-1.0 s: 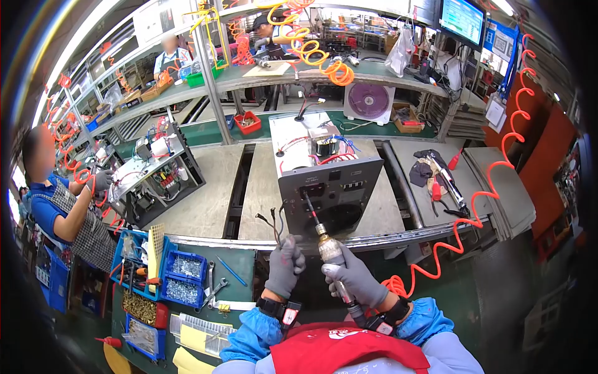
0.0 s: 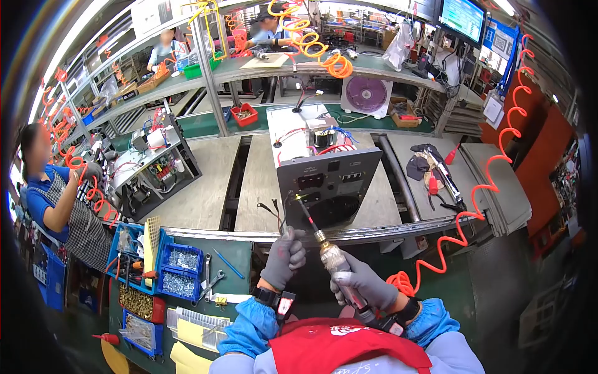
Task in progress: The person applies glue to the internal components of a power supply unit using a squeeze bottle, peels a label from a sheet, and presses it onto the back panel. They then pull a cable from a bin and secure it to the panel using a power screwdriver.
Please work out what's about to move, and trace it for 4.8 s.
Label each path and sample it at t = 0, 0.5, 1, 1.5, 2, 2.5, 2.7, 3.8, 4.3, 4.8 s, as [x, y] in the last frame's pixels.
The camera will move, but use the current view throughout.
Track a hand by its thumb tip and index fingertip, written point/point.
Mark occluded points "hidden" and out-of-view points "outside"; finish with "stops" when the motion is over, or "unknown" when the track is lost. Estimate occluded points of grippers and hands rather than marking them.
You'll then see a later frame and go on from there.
pneumatic screwdriver: [336, 265] [348, 262] [350, 250] [352, 241] [350, 241] [348, 247] [346, 247] [342, 265] [329, 304] [331, 301]
black power cable: [281, 227] [296, 226] [304, 217] [315, 213] [307, 224] [311, 236] stops
small brass screw: [298, 197] [313, 195] [322, 182] [323, 178] [323, 178] hidden hidden hidden hidden hidden
left hand: [288, 229]/[302, 236] [305, 229]/[317, 237] [314, 216]/[322, 226] [326, 209]/[331, 218] [301, 230]/[306, 229] [345, 287]/[347, 277] [349, 285]/[341, 275] [300, 271]/[308, 263] [268, 252]/[274, 259] [271, 247]/[278, 255]
right hand: [334, 276]/[328, 256] [346, 273]/[339, 256] [346, 259]/[341, 245] [356, 245]/[344, 242] [363, 239]/[345, 245] [360, 240]/[341, 247] [357, 241]/[339, 256] [343, 274]/[336, 264] [326, 319]/[320, 295] [330, 317]/[322, 294]

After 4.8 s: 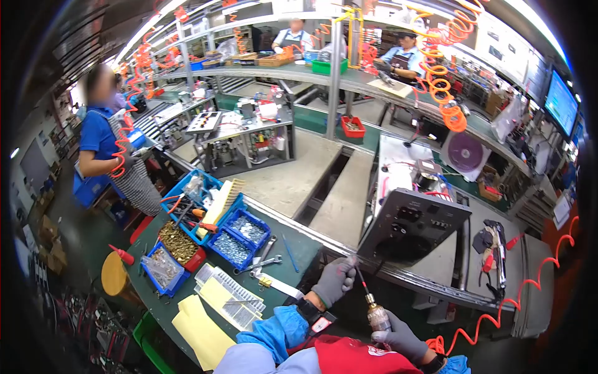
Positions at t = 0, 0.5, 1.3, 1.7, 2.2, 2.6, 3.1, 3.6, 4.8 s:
pneumatic screwdriver: [379, 324] [380, 321] [401, 304] [433, 300] [419, 294] [418, 287] [419, 277] [414, 274] [397, 292]
small brass screw: hidden hidden [386, 239] [436, 232] [410, 225] [414, 221] [418, 215] hidden hidden
left hand: [352, 256]/[354, 265] [355, 253]/[352, 263] [374, 241]/[375, 240] [408, 240]/[408, 229] [406, 229]/[405, 234] [407, 228]/[407, 227] [408, 223]/[406, 224] [408, 223]/[406, 223] [351, 243]/[354, 244]
right hand: [373, 337]/[374, 315] [373, 332]/[373, 313] [401, 316]/[394, 297] [430, 311]/[428, 292] [415, 304]/[412, 284] [413, 296]/[411, 280] [425, 278]/[412, 281] [417, 276]/[408, 277] [389, 305]/[392, 283]

